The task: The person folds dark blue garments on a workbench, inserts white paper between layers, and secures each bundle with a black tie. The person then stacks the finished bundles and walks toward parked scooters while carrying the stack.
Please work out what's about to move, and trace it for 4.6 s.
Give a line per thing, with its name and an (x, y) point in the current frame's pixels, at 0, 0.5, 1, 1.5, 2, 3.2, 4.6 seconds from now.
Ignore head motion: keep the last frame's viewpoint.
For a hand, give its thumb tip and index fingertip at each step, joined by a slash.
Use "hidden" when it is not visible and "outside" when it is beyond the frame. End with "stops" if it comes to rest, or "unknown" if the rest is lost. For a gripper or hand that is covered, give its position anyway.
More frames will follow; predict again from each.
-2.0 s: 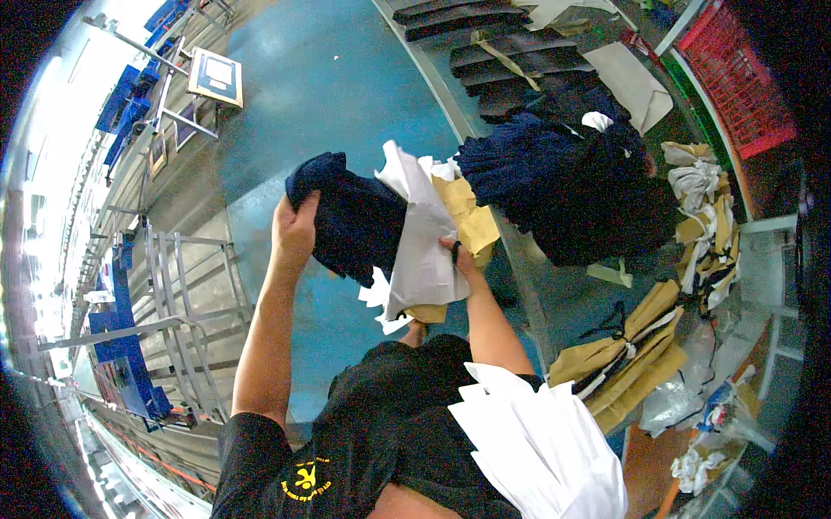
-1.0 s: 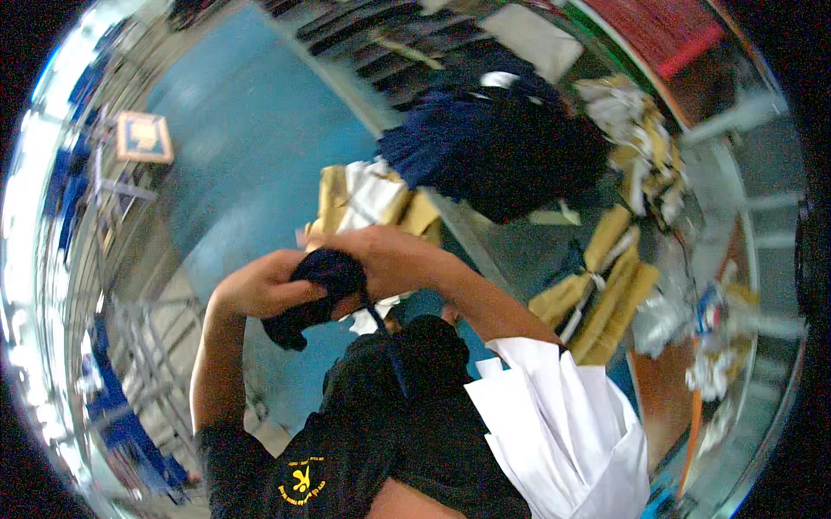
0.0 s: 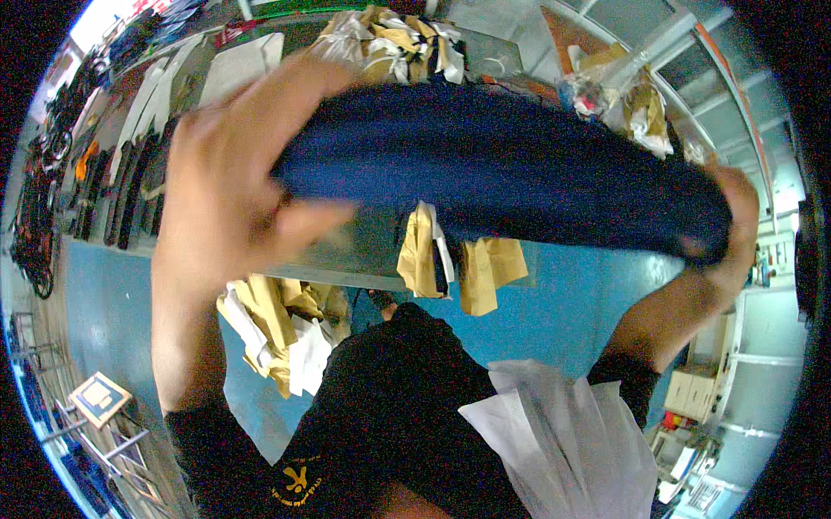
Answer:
dark blue garment: (500, 169) (439, 223) (442, 211) (439, 212) (440, 199) (408, 212) (379, 215)
dark fabric tie strip: (708, 253) (501, 283) (484, 257) (464, 275) (495, 217) hidden (357, 223)
left hand: (357, 203)/(351, 101) (390, 277)/(393, 255) (392, 249)/(394, 230) (385, 244)/(383, 238) (420, 218)/(426, 234) (385, 225)/(405, 219) (368, 223)/(359, 221)
right hand: (656, 216)/(682, 162) (483, 279)/(493, 270) (485, 254)/(488, 229) (483, 266)/(478, 255) (482, 219)/(489, 206) (459, 217)/(453, 209) (362, 225)/(357, 224)

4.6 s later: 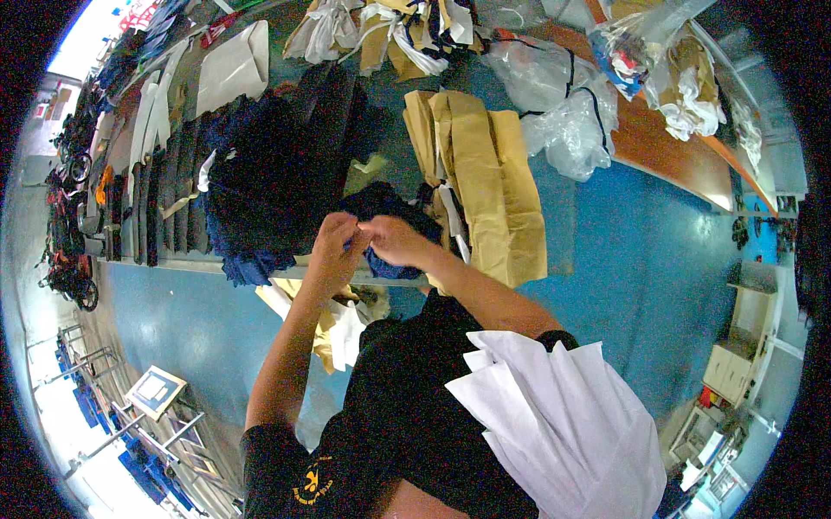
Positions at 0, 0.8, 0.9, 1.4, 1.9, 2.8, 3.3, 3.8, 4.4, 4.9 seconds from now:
dark blue garment: (387, 218) (387, 223) (389, 222) (381, 232) (392, 243) (412, 229) (410, 231) (253, 157) (249, 164) (249, 164)
tan paper sheets: (493, 188) (493, 188) (493, 188) (493, 188) (493, 188) (493, 188) (493, 188) (493, 188) (499, 191) (517, 163)
dark fabric tie strip: (362, 230) (385, 239) (384, 239) (384, 242) (392, 229) (405, 222) hidden hidden hidden hidden
left hand: (372, 233)/(362, 230) (382, 234)/(395, 215) (378, 236)/(390, 223) (369, 255)/(367, 253) (390, 237)/(392, 225) (404, 230)/(399, 229) (383, 224)/(382, 232) (214, 211)/(189, 176) (218, 188)/(197, 178) (423, 252)/(413, 229)
right hand: (370, 229)/(366, 227) (384, 236)/(386, 252) (385, 238)/(389, 254) (402, 226)/(396, 231) (394, 230)/(404, 236) (412, 215)/(412, 219) (402, 229)/(413, 210) (375, 231)/(369, 183) (484, 242)/(511, 218) (532, 218)/(532, 200)

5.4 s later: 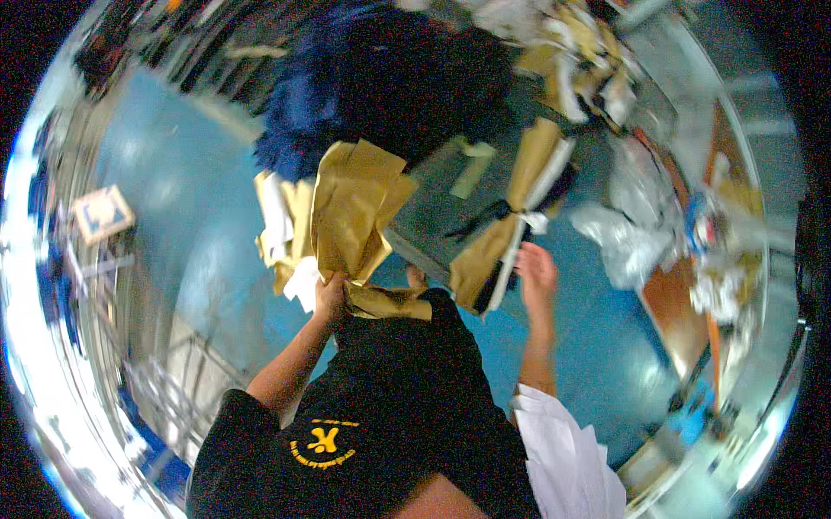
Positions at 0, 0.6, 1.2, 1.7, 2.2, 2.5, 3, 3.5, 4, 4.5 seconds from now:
tan paper sheets: (353, 221) (319, 231) (294, 224) stops
tan and white paper pattern stack: (515, 218) (515, 218) (502, 213) (465, 218) (464, 188) (411, 198) (282, 283) (239, 306) (248, 327) (268, 308)
dark blue garment: (535, 221) (535, 221) (511, 234) (488, 254) (498, 192) (434, 210) (277, 331) (233, 354) (242, 379) (294, 354)
dark fabric tie strip with white tag: (510, 213) (510, 213) (510, 213) (477, 209) (463, 228) (426, 244) (369, 339) (300, 333) (331, 358) (689, 328)
left hand: (340, 275)/(344, 272) (308, 231)/(291, 244) (430, 231)/(429, 231) (470, 183)/(483, 209) (453, 177)/(498, 195) (380, 199)/(455, 196) (262, 277)/(334, 234) (260, 303)/(306, 286) (255, 323)/(289, 297) (257, 298)/(294, 269)
right hand: (519, 253)/(521, 242) (539, 239)/(558, 236) (510, 241)/(510, 237) (496, 247)/(493, 234) (478, 236)/(497, 217) (444, 242)/(454, 228) (407, 459)/(411, 436) (295, 362)/(283, 357) (326, 408)/(336, 413) (714, 359)/(710, 332)

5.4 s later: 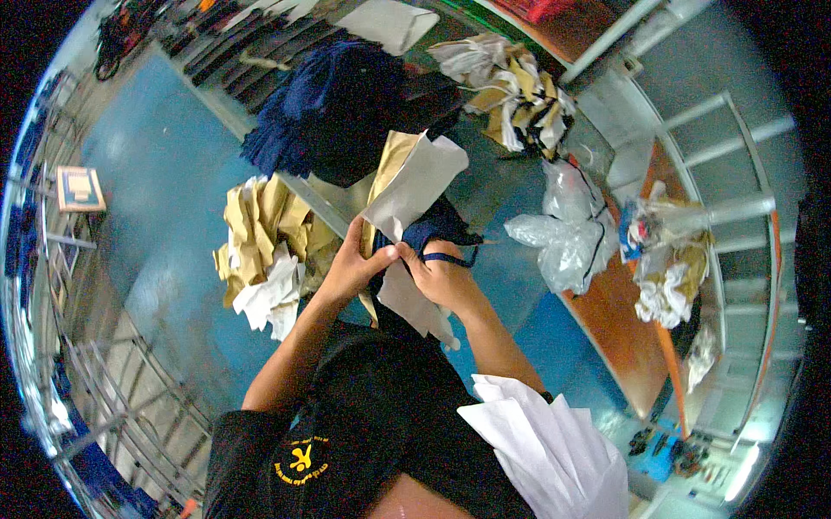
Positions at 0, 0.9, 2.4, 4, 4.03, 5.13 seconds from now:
tan and white paper pattern stack: (403, 221) (242, 254) (250, 203) (317, 214) stops
dark blue garment: (435, 234) (202, 213) (370, 253) (522, 326) (524, 333) (443, 273)
dark fabric tie strip with white tag: (451, 258) (231, 179) hidden (638, 398) (642, 395) (504, 337)
left hand: (390, 248)/(370, 211) (227, 225)/(238, 214) (256, 240)/(256, 250) (314, 237)/(342, 204) (325, 235)/(351, 201) (374, 270)/(389, 251)
right hand: (400, 250)/(413, 254) (214, 179)/(215, 165) (508, 160)/(511, 127) (605, 434)/(609, 391) (606, 438)/(611, 394) (481, 331)/(491, 319)

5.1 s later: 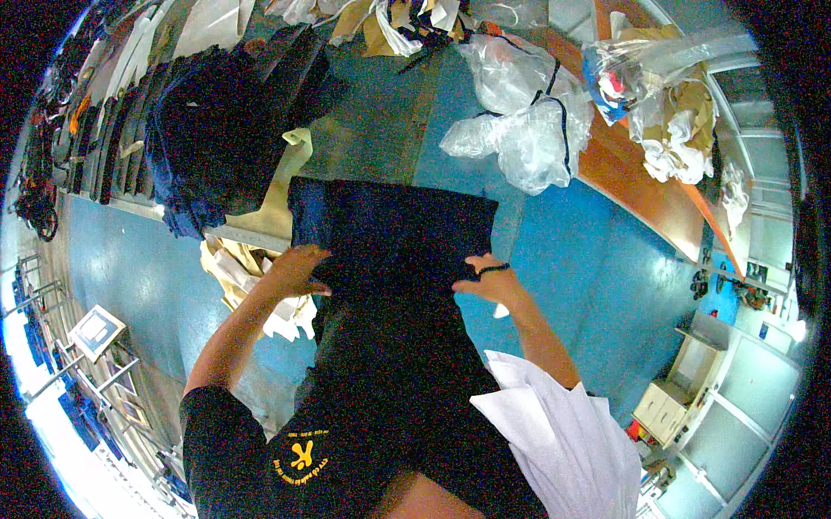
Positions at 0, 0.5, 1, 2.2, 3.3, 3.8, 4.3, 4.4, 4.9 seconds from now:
dark blue garment: (392, 236) (391, 239) (394, 190) (423, 221) (397, 221) (410, 224) (397, 223) (396, 221) (387, 219)
dark fabric tie strip with white tag: (493, 271) (478, 202) (494, 177) hidden (407, 273) (426, 262) (428, 262) (435, 259) (409, 256)
left hand: (323, 273)/(327, 246) (321, 214)/(320, 194) (306, 186)/(302, 165) (435, 194)/(442, 190) (369, 219)/(375, 211) (393, 205)/(391, 208) (385, 210)/(388, 204) (386, 194)/(388, 186) (405, 250)/(411, 232)
right hand: (463, 276)/(471, 255) (466, 222)/(474, 207) (485, 197)/(495, 183) (370, 262)/(363, 266) (403, 241)/(400, 252) (426, 228)/(423, 239) (430, 226)/(424, 238) (430, 230)/(428, 241) (421, 258)/(423, 252)

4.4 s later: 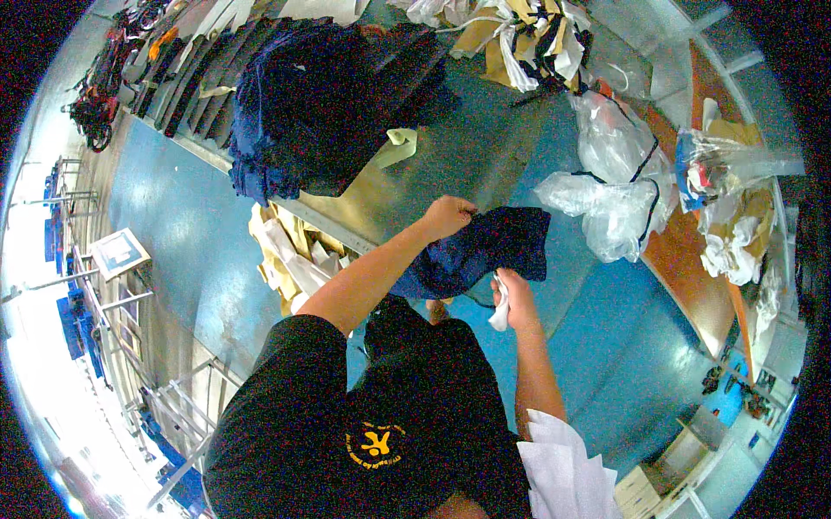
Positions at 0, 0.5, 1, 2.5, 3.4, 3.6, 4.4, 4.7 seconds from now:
dark blue garment: (474, 252) (477, 250) (479, 249) (497, 256) stops
dark fabric tie strip with white tag: (499, 298) (484, 292) (481, 281) (465, 274) (476, 279) (474, 283) (473, 275) (472, 274)
left hand: (470, 221)/(473, 214) (483, 285)/(495, 269) (477, 281)/(478, 273) (479, 215)/(473, 207) (429, 255)/(413, 251) (493, 274)/(483, 268) (480, 259)/(480, 252) (471, 262)/(468, 258)
right hand: (503, 270)/(498, 279) (494, 297)/(496, 291) (488, 232)/(481, 253) (476, 260)/(471, 266) (505, 274)/(497, 279) (472, 268)/(471, 270) (484, 265)/(488, 260) (483, 262)/(482, 263)

